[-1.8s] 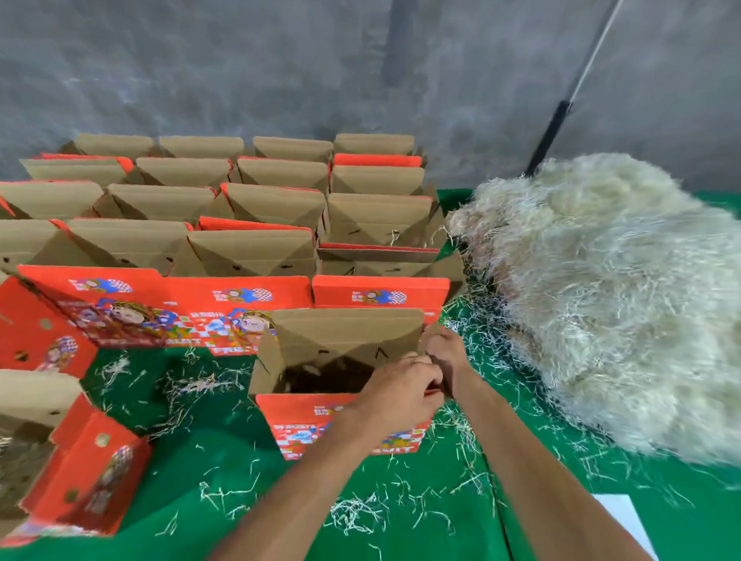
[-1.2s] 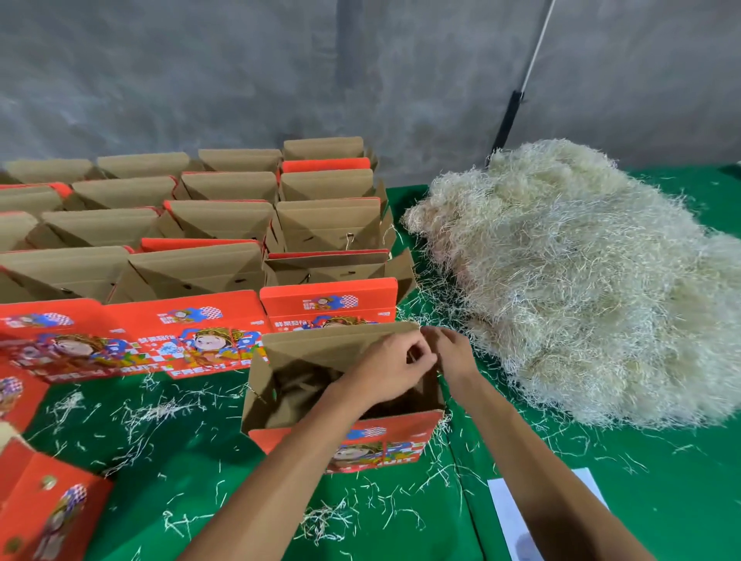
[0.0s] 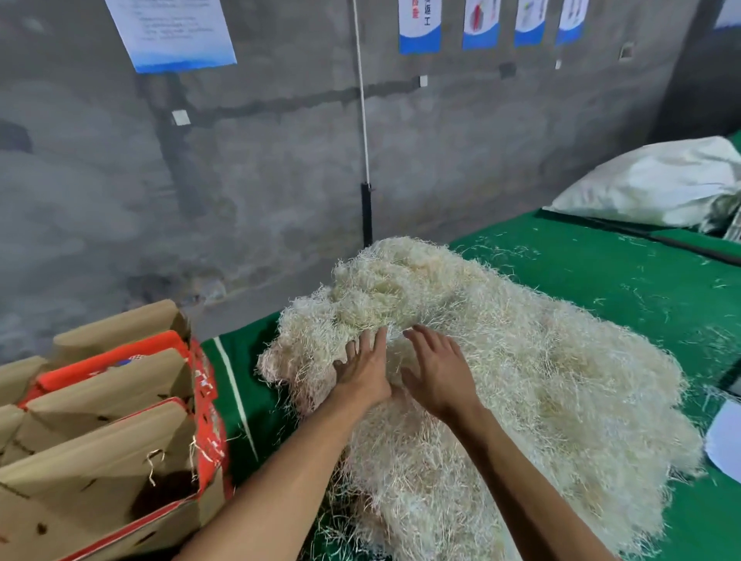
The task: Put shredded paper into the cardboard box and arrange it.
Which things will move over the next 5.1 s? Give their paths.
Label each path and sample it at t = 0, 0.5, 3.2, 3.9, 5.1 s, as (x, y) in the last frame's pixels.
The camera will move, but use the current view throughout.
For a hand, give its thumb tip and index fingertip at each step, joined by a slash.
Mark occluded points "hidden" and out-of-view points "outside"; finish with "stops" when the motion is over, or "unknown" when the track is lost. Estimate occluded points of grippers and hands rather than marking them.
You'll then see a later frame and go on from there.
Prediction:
bunch of pale shredded paper: (388, 353) (393, 346) outside outside outside
left hand: (397, 394)/(385, 326) (369, 349)/(364, 309) outside outside outside
right hand: (403, 367)/(408, 329) (404, 381)/(429, 331) (63, 506)/(58, 513) outside/(123, 527) outside

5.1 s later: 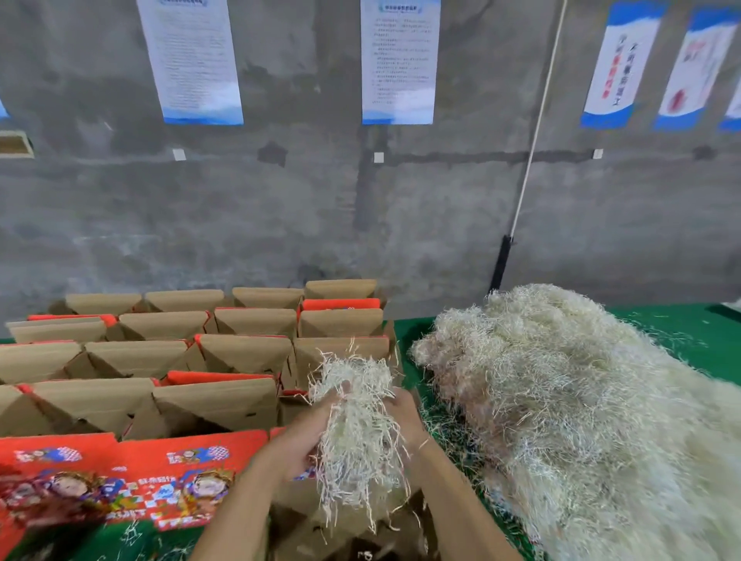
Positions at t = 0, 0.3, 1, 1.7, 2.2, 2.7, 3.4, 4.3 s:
bunch of pale shredded paper: (357, 428) (367, 393) (359, 419) (349, 426) (353, 430) (358, 443) (364, 447) (377, 478)
left hand: (353, 388)/(340, 397) (339, 372)/(328, 379) (319, 396)/(319, 401) (308, 405)/(283, 414) (318, 392)/(293, 405) (358, 421)/(331, 420) (335, 397)/(335, 394) (354, 439)/(347, 434)
right hand: (374, 396)/(370, 391) (388, 383)/(396, 376) (381, 395)/(381, 399) (408, 398)/(423, 395) (394, 407)/(402, 400) (382, 406)/(364, 421) (388, 402)/(385, 408) (404, 446)/(390, 452)

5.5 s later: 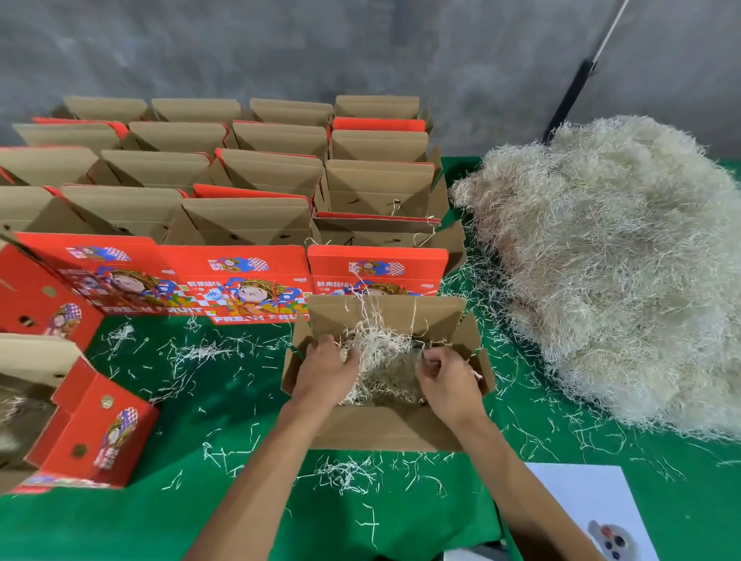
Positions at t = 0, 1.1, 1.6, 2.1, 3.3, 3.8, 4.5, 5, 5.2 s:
bunch of pale shredded paper: (382, 364) hidden (382, 397) (382, 392) (386, 400) (383, 400) (384, 393) stops

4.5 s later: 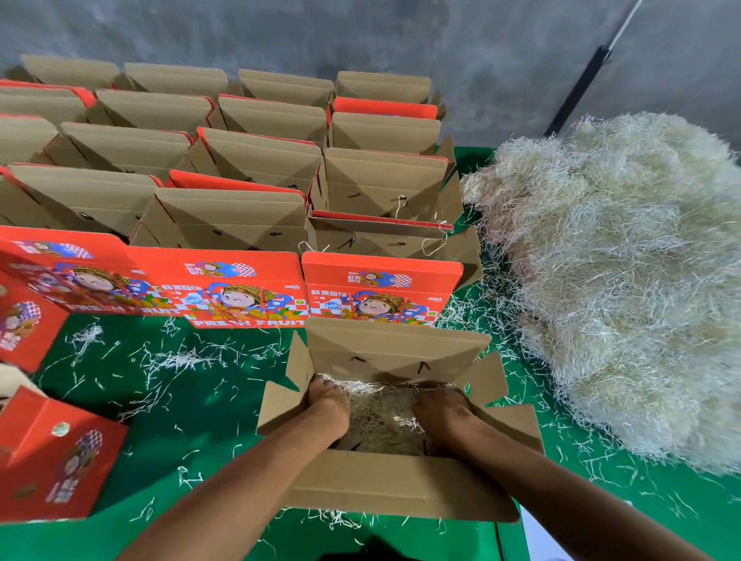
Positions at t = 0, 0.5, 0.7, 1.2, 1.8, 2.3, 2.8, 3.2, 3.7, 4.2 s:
bunch of pale shredded paper: (382, 416) (386, 421) (385, 422) (379, 424) (386, 431) (383, 424) (390, 418) stops
left hand: (335, 416)/(342, 388) (351, 434)/(349, 423) (348, 440)/(347, 426) (339, 433)/(341, 427) (375, 403)/(375, 404) (340, 433)/(356, 405) (360, 418)/(371, 401) (335, 429)/(347, 403) (333, 433)/(344, 406) (333, 419)/(347, 386)
right hand: (428, 432)/(423, 407) (431, 447)/(430, 429) (425, 445)/(430, 439) (408, 464)/(416, 468) (405, 427)/(401, 414) (397, 448)/(385, 401) (399, 454)/(389, 402) (394, 409)/(396, 404) (419, 410)/(417, 403) (432, 421)/(431, 414)

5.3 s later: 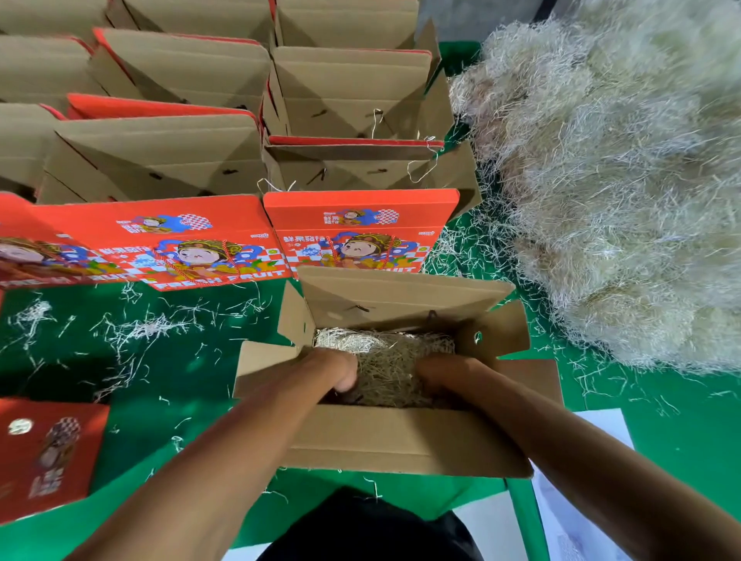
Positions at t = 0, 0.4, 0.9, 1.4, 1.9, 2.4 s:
bunch of pale shredded paper: (386, 368) (386, 359) (387, 358) (383, 368) (419, 403) (419, 403)
left hand: (334, 381)/(333, 366) (356, 381)/(356, 363) (357, 378)/(356, 371) (350, 359)/(342, 333) (418, 328)/(409, 334) (537, 292)/(530, 267)
right hand: (423, 385)/(422, 381) (396, 390)/(394, 396) (391, 385)/(391, 386) (409, 362)/(415, 349) (425, 330)/(426, 328) (520, 302)/(515, 288)

